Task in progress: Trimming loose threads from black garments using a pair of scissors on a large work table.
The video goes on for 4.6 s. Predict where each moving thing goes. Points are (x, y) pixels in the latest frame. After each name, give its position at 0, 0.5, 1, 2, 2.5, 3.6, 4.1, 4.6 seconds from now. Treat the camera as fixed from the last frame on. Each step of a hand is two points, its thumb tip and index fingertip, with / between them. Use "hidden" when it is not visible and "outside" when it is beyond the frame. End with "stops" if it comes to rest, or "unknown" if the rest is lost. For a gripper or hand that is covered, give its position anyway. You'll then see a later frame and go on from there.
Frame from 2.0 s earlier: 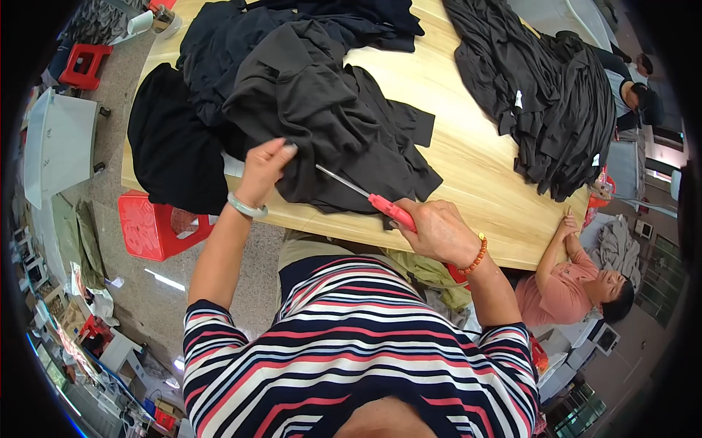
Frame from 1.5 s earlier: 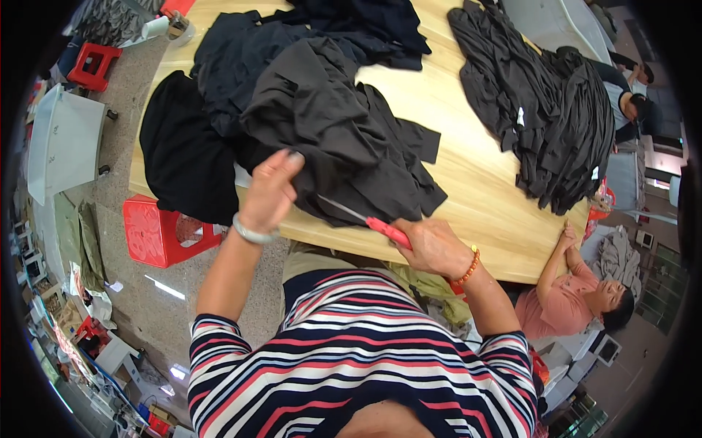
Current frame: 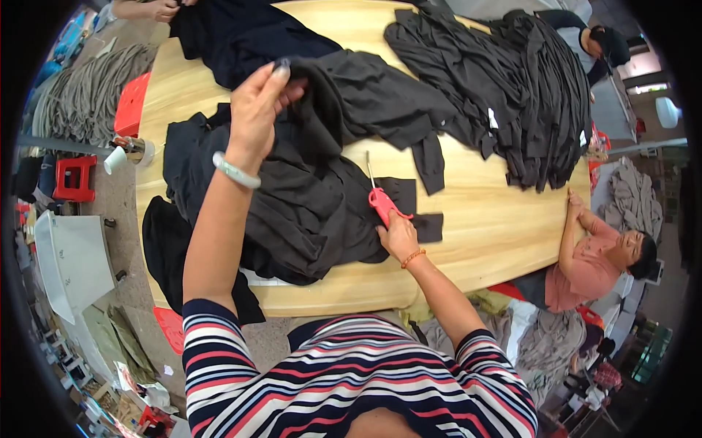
red air blow gun with metal nozzle: (380, 201) (485, 210) (472, 225) (350, 195) (559, 173) (452, 246) (439, 237) (412, 235)
dark grey long-sleeved garment: (367, 101) (355, 91) stops
dark grey long-sleeved garment: (307, 214) (366, 222) (328, 207) (352, 242) (348, 218) (391, 203) (329, 189) (324, 188)
left hand: (281, 71)/(291, 63) (275, 195)/(285, 178) (183, 229)/(180, 217) (310, 299)/(301, 285) (203, 280)/(187, 248) (360, 235)/(352, 227) (180, 231)/(180, 223) (301, 218)/(283, 204)
right hand: (379, 228)/(391, 218) (466, 224)/(465, 220) (459, 249)/(456, 240) (346, 223)/(360, 215) (519, 189)/(520, 196) (448, 258)/(454, 259) (434, 249)/(440, 249) (414, 248)/(421, 240)

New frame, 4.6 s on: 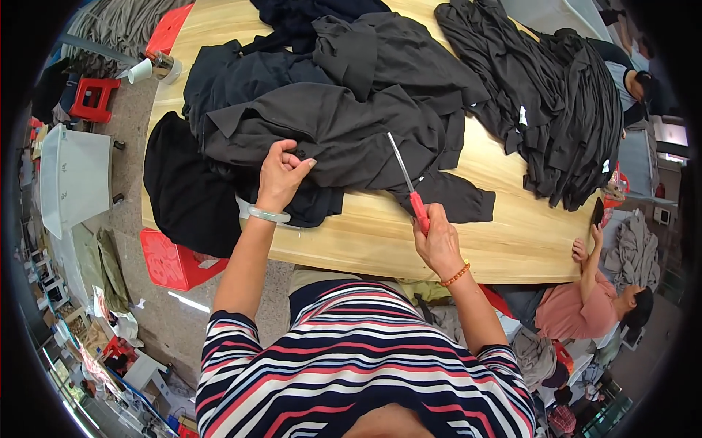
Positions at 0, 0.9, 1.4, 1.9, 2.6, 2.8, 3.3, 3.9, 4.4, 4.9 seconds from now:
red air blow gun with metal nozzle: (418, 206) (401, 217) (389, 230) (396, 227) (385, 237) (385, 236) (394, 232) (383, 241) (382, 227) (363, 198)
left hand: (310, 161)/(295, 144) (311, 176)/(308, 169) (312, 179)/(311, 173) (293, 182)/(292, 174) (295, 162)/(302, 166) (299, 169)/(305, 171) (306, 209)/(294, 199) (301, 207)/(300, 202) (276, 136)/(276, 131) (275, 123)/(277, 128)
right hand: (416, 220)/(425, 213) (404, 229)/(407, 209) (403, 241)/(403, 231) (408, 238)/(405, 225) (401, 248)/(399, 233) (401, 249)/(399, 234) (404, 245)/(402, 231) (402, 253)/(401, 241) (392, 239)/(391, 227) (375, 210)/(377, 199)

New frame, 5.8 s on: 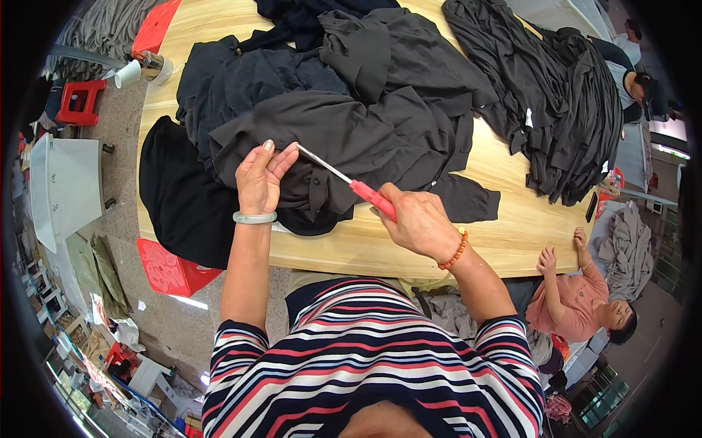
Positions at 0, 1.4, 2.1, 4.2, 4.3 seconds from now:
red air blow gun with metal nozzle: (367, 194) (421, 134) (439, 144) (407, 272) (410, 274)
dark grey long-sleeved garment: (351, 142) (399, 56) (399, 56) (488, 188) (497, 198)
navy buttoned garment: (258, 74) (258, 74) (317, 150) (355, 142) (355, 142)
left hand: (270, 142)/(275, 145) (291, 138)/(266, 85) (280, 199)/(275, 189) (460, 206)/(464, 193) (466, 211)/(470, 199)
right hand: (382, 210)/(389, 202) (410, 148)/(420, 163) (422, 170)/(425, 176) (401, 285)/(401, 274) (404, 286)/(403, 276)

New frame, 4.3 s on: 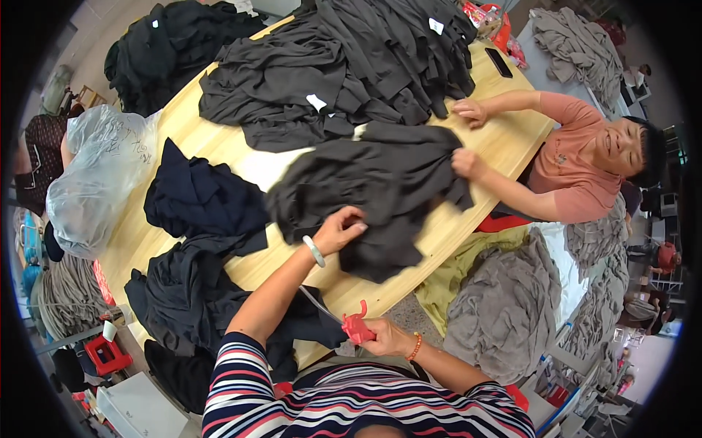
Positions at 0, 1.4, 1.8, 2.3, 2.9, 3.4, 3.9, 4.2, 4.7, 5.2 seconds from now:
red air blow gun with metal nozzle: (355, 326) (381, 223) (371, 176) (308, 260) (363, 230) (347, 271) (333, 273) (294, 271) (303, 276) (323, 258)
dark grey long-sleeved garment: (371, 192) (500, 115) stops
navy buttoned garment: (214, 287) (245, 289) (216, 269) (254, 251) (242, 243) (266, 233) stops
left hand: (361, 230)/(361, 213) (171, 328)/(180, 319) (120, 258)/(116, 242) (189, 308)/(184, 302) (137, 244)/(135, 235) (224, 241)/(212, 229) (248, 232)/(226, 207) (252, 239)/(243, 212) (253, 239)/(250, 209) (249, 230)/(246, 216)
right hand: (358, 341)/(350, 333) (364, 245)/(368, 238) (358, 209)/(367, 196) (315, 281)/(318, 266) (358, 246)/(360, 237) (362, 278)/(366, 272) (340, 282)/(345, 271) (311, 283)/(317, 272) (321, 287)/(326, 279) (340, 275)/(342, 263)

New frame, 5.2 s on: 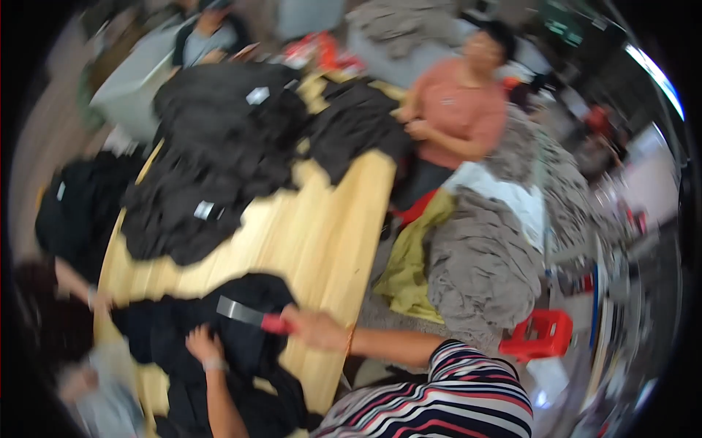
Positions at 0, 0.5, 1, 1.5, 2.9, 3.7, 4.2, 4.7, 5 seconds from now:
red air blow gun with metal nozzle: (274, 323) (294, 319) (275, 298) (262, 320) (290, 237) (292, 357) (322, 337) (318, 357) (328, 365)
navy buttoned garment: (230, 328) (213, 340) (108, 351) (87, 379) (154, 400) stops
navy buttoned garment: (253, 413) (253, 413) (253, 413) (253, 413) (248, 350) (253, 348) (262, 349) (256, 347) (254, 352)
dark grey crumpled garment: outside outside outside outside (201, 426) (207, 413) stops
left hand: (217, 335)/(208, 325) (201, 337)/(198, 333) unknown
right hand: (294, 328)/(291, 319) (300, 325)/(295, 317) (277, 311)/(271, 302) (264, 329)/(262, 319) (299, 264)/(293, 260) (308, 371)/(306, 365) (333, 337)/(329, 331) (329, 350)/(318, 351) (338, 359)/(332, 355)

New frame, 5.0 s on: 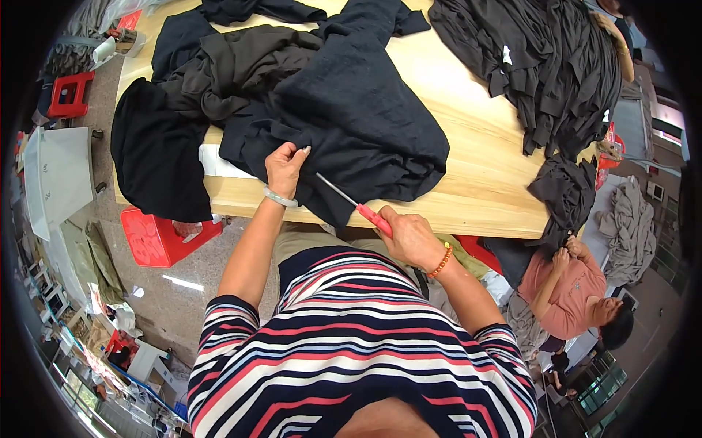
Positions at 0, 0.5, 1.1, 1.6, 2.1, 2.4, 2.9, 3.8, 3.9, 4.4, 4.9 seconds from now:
red air blow gun with metal nozzle: (371, 216) (378, 220) (383, 232) (381, 235) (378, 208) (365, 206) (369, 208) (397, 184) (412, 124) (374, 16) (381, 49)
navy buttoned garment: (356, 118) (355, 123) (351, 123) (353, 121) (351, 123) (345, 123) (351, 125) (356, 96) outside outside outside
dark grey crumpled garment: (241, 68) (241, 68) (241, 68) (241, 68) (241, 68) (241, 68) (241, 68) (241, 68) (241, 68) (241, 68) (292, 91)
left hand: (308, 148)/(306, 153) (308, 181)/(302, 175) (307, 179)/(305, 177) (323, 215)/(325, 209) (268, 143)/(272, 140) (254, 156)/(260, 147) (306, 175)/(301, 179) (341, 163)/(366, 137) (321, 45)/(335, 14) (221, 55)/(193, 27) (303, 167)/(306, 141)
right hand: (383, 227)/(387, 218) (391, 232)/(390, 218) (396, 243)/(396, 233) (396, 248)/(394, 235) (388, 220)/(382, 203) (379, 216)/(374, 203) (378, 221)/(378, 208) (405, 188)/(408, 177) (412, 130)/(422, 120) (357, 31)/(375, 49) (381, 79)/(385, 72)

